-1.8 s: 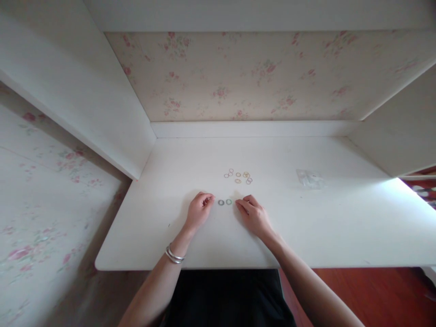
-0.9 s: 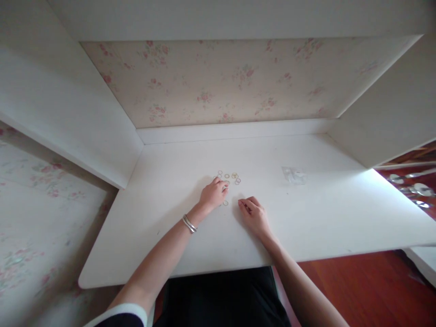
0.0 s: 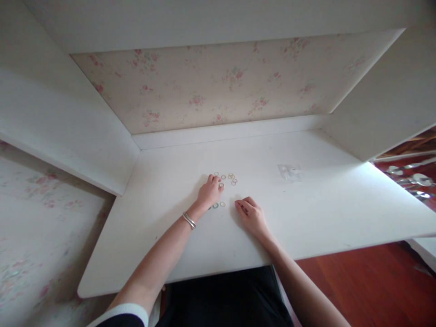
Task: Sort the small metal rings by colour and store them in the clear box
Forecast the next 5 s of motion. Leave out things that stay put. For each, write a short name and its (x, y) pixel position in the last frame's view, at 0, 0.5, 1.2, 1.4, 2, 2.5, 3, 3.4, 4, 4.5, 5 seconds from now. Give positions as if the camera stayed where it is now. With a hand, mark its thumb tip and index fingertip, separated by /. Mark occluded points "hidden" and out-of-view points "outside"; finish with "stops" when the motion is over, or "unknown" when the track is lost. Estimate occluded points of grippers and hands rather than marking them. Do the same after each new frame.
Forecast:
yellow metal ring: (222, 185) (223, 190) (226, 198) (225, 199) (223, 202) (222, 204) (222, 204) (222, 204) (222, 204) hidden hidden
yellow metal ring: (231, 176) (231, 176) (231, 176) (231, 176) (231, 176) (231, 176) (231, 176) (228, 185) (224, 202) (222, 204) hidden
left hand: (223, 187)/(221, 182) (222, 186)/(221, 186) (226, 198)/(227, 197) (225, 197)/(228, 197) (224, 201)/(226, 202) (223, 197)/(225, 199) (197, 198)/(199, 199) (196, 199)/(198, 200) (196, 200)/(199, 200) (199, 197)/(202, 198) (231, 182)/(231, 182)
right hand: (239, 204)/(234, 205) (239, 205)/(234, 205) (238, 205)/(234, 205) (238, 205)/(233, 205) (238, 205)/(234, 206) (238, 205)/(234, 205) (234, 183)/(231, 181) (230, 177)/(230, 180) (226, 201)/(222, 201) (228, 206)/(222, 203) (239, 202)/(233, 200)

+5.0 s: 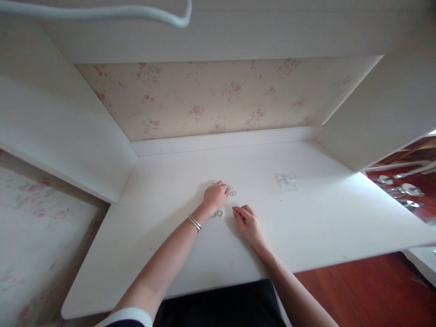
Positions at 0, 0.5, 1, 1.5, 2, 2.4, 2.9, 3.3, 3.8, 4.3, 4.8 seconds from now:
yellow metal ring: (228, 188) (225, 200) (222, 213) (220, 213) hidden hidden hidden hidden hidden hidden hidden
yellow metal ring: (221, 185) (221, 185) (221, 185) (221, 185) (221, 185) (222, 187) (222, 187) (223, 193) (219, 214) stops
left hand: (229, 191)/(230, 191) (223, 193)/(224, 194) (223, 213)/(223, 216) (200, 204)/(201, 204) (196, 207)/(198, 208) stops
right hand: (237, 211)/(231, 210) (237, 211)/(231, 210) (236, 212)/(231, 211) (235, 212)/(230, 211) (227, 194)/(225, 194) (222, 187)/(221, 190) (223, 188)/(221, 188) (223, 192)/(222, 196) (222, 213)/(220, 215) (222, 215)/(220, 217) (220, 212)/(219, 213)

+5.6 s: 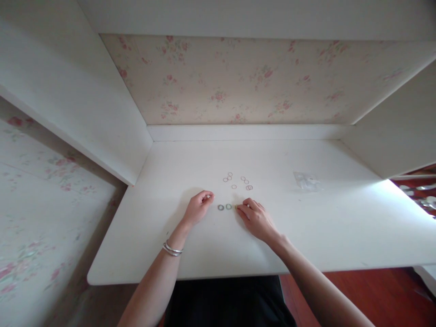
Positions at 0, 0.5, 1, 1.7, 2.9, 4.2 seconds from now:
pink metal ring: (234, 186) (234, 186) (234, 186) (246, 200) (242, 205) (242, 205)
pink metal ring: (247, 182) (247, 182) (247, 182) (247, 182) (246, 183) (244, 206)
left hand: (214, 197)/(214, 198) (214, 197)/(214, 198) (214, 197)/(215, 198) (214, 196)/(215, 197) (214, 197)/(215, 198) (230, 186)/(230, 185)
right hand: (240, 210)/(238, 210) (239, 209)/(235, 208) (241, 195)/(237, 190) (248, 201)/(244, 201) (247, 183)/(245, 186) (261, 203)/(256, 203)

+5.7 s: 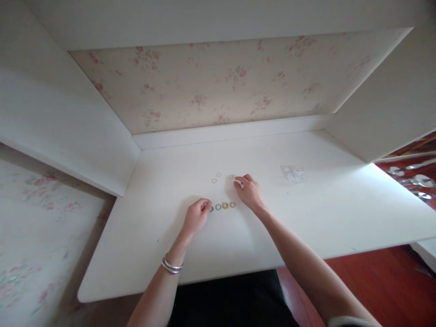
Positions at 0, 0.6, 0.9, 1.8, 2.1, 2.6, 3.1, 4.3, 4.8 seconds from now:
pink metal ring: (232, 177) (229, 189) (231, 205) (232, 205) hidden hidden hidden hidden hidden
pink metal ring: (219, 174) (219, 174) (219, 174) (221, 176) (233, 203) (232, 205) hidden hidden hidden
pink metal ring: (237, 186) (237, 186) (237, 186) (238, 188) (243, 198) (236, 203) (230, 204) (232, 203) hidden
purple metal ring: (214, 181) (214, 181) (214, 181) (214, 181) (214, 181) (214, 181) (214, 181) (212, 208) (210, 208)
left hand: (211, 202)/(213, 203) (208, 203)/(210, 204) (209, 201)/(211, 202) (223, 181)/(224, 183) (232, 202)/(233, 203) (218, 198)/(220, 197) (209, 190)/(210, 189) (211, 207)/(213, 208) (207, 209)/(209, 210)
right hand: (236, 182)/(234, 180) (229, 188)/(227, 190) (234, 207)/(231, 208) (240, 190)/(236, 191) (246, 198)/(242, 197) (240, 203)/(235, 203) (234, 208)/(230, 206) (243, 193)/(240, 193) (243, 194)/(240, 193)

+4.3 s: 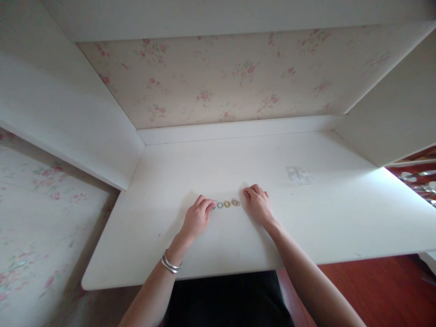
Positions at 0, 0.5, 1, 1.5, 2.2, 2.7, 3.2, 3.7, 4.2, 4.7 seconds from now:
clear compartment box: (299, 175) (299, 175) (299, 175) (299, 175) (299, 175) (299, 175) (299, 175) (299, 175) (299, 175) (269, 178)
clear box lid: (299, 174) (299, 174) (299, 174) (299, 174) (299, 174) (299, 174) (299, 174) (299, 174) (299, 174) (269, 177)
left hand: (214, 205)/(216, 206) (209, 207)/(211, 207) (209, 207)/(210, 207) (211, 209)/(213, 209) (201, 200)/(202, 200) (200, 201)/(202, 201) (201, 200)/(202, 200) (203, 200)/(204, 200) (203, 201)/(204, 201) (204, 199)/(202, 195)
right hand: (246, 193)/(243, 192) (247, 193)/(243, 193) (247, 193)/(244, 193) (246, 193)/(244, 193) (231, 205)/(227, 205) (215, 209)/(211, 209) (257, 199)/(253, 199) (249, 202)/(246, 202) (287, 177)/(294, 170) (269, 179)/(273, 172)

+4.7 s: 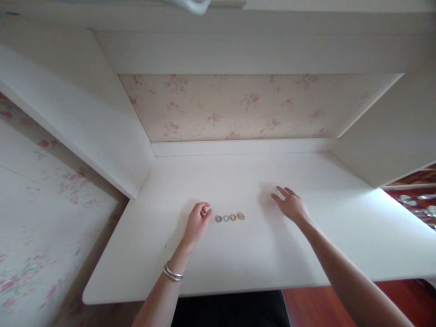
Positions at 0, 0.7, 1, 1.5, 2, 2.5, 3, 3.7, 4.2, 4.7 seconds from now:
clear compartment box: (273, 193) (221, 205) (223, 202) (221, 196) stops
clear box lid: (273, 192) (222, 203) (236, 200) (271, 198) stops
purple metal ring: (218, 219) (218, 219) (218, 219) (218, 219) (218, 219) (218, 219) (221, 219) (223, 201) stops
left hand: (212, 210)/(211, 206) (227, 211)/(219, 188) (231, 213)/(220, 189) (226, 206)/(217, 185) (227, 208)/(219, 188) (216, 210)/(218, 209) (221, 222)/(224, 221) (224, 201)/(226, 200) (208, 210)/(211, 209) (211, 214)/(213, 214)
right hand: (274, 194)/(277, 187) (228, 207)/(224, 199) (250, 193)/(244, 193) (278, 199)/(276, 200) (279, 206)/(280, 202) (256, 216)/(251, 213) (254, 218)/(248, 214) (255, 218)/(249, 215) (231, 227)/(226, 224) (222, 222)/(219, 222)

